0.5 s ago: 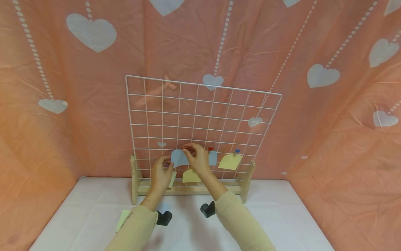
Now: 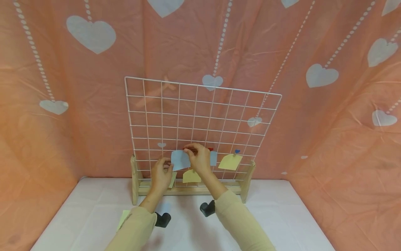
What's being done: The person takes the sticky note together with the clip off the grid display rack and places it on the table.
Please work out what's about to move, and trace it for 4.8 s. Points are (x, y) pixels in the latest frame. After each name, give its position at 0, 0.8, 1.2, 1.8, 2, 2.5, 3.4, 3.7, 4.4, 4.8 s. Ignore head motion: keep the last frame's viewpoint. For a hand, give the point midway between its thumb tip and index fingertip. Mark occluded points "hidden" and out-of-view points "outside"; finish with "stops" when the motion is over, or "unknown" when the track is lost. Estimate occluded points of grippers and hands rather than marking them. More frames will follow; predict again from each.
light blue sticky note: (180, 160) (180, 169) (180, 174) (180, 181) (180, 184) (181, 188) (181, 196) (182, 199) (183, 205) (184, 208)
wooden clip with red heart: (184, 149) (192, 154) (196, 158) (204, 166) (207, 169) (212, 177) (219, 190) (222, 197) (225, 204) (227, 206)
left hand: (170, 163) (168, 172) (167, 176) (168, 184) (169, 186) (169, 190) (170, 198) (171, 201) (172, 206) (173, 208)
right hand: (182, 148) (189, 153) (193, 156) (202, 165) (204, 168) (210, 176) (217, 189) (220, 194) (223, 202) (225, 204)

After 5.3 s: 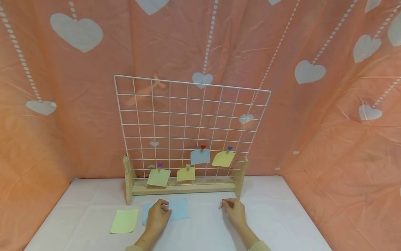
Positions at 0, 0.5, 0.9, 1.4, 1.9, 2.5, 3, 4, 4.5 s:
left hand: (167, 208) (167, 205) (170, 195) (174, 184) (178, 177) (181, 167) (185, 162) (190, 158) (191, 159)
right hand: (220, 202) (223, 200) (223, 192) (219, 179) (216, 171) (214, 160) (210, 154) (200, 147) (201, 147)

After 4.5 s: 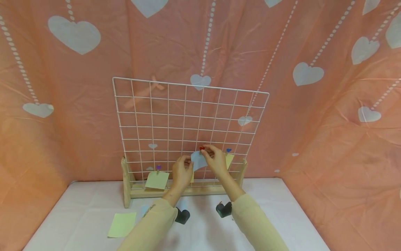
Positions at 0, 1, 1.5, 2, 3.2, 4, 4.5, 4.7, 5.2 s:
light blue sticky note: (199, 160) (200, 163) (196, 170) (193, 179) (184, 192) (178, 205) (172, 211) (172, 213) (166, 221)
wooden clip with red heart: (202, 149) (205, 148) (209, 155) (213, 163) (219, 183) (224, 198) (225, 204) (224, 205) (223, 210)
left hand: (190, 161) (189, 164) (184, 171) (181, 180) (172, 193) (165, 206) (159, 213) (158, 214) (153, 222)
right hand: (199, 149) (203, 148) (206, 154) (211, 162) (218, 182) (222, 196) (223, 202) (223, 204) (222, 208)

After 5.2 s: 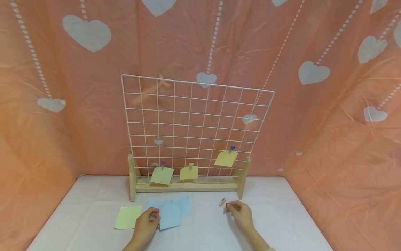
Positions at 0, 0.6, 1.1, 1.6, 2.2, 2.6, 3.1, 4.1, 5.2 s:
light blue sticky note: (170, 215) (166, 226) (167, 231) (168, 234) (169, 235) (169, 235) (169, 235) hidden hidden
left hand: (157, 216) (153, 225) (154, 228) (155, 232) (156, 221) (160, 211) (172, 196) (189, 178) (207, 163)
right hand: (225, 205) (224, 207) (223, 209) (223, 208) (225, 206) (228, 201) (231, 192) (235, 171) (234, 156)

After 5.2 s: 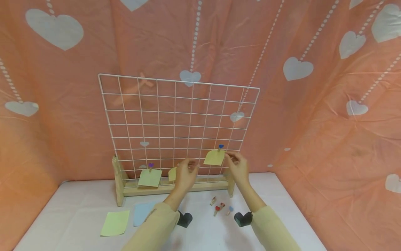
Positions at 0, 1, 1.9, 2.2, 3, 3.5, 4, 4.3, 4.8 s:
yellow sticky note: (214, 158) (214, 158) (216, 159) (216, 160) (201, 172) (194, 177) (189, 183) (188, 188) (186, 197)
wooden clip with dark blue heart: (221, 147) (221, 147) (221, 149) (222, 149) (225, 151) (227, 157) (227, 167) (227, 173) (229, 184)
left hand: (196, 163) (205, 160) (207, 162) (206, 163) (191, 175) (183, 182) (179, 187) (177, 192) (175, 201)
right hand: (223, 154) (219, 146) (218, 147) (220, 148) (225, 150) (226, 156) (226, 166) (226, 172) (228, 183)

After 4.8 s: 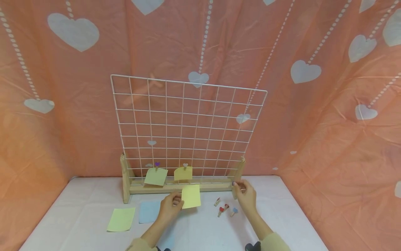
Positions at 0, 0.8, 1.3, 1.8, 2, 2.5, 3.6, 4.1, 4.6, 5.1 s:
yellow sticky note: (191, 197) (189, 210) (189, 217) (192, 224) (193, 227) (193, 230) stops
wooden clip with dark blue heart: (234, 185) (237, 198) (241, 204) (243, 211) (243, 213) (243, 213) hidden (244, 213) stops
left hand: (181, 200) (179, 213) (179, 220) (182, 227) (182, 231) (183, 232) (178, 212) (171, 198) (168, 188) (168, 183)
right hand: (233, 183) (236, 196) (240, 202) (243, 208) (243, 210) (243, 211) (230, 195) (218, 188) (207, 180) (200, 175)

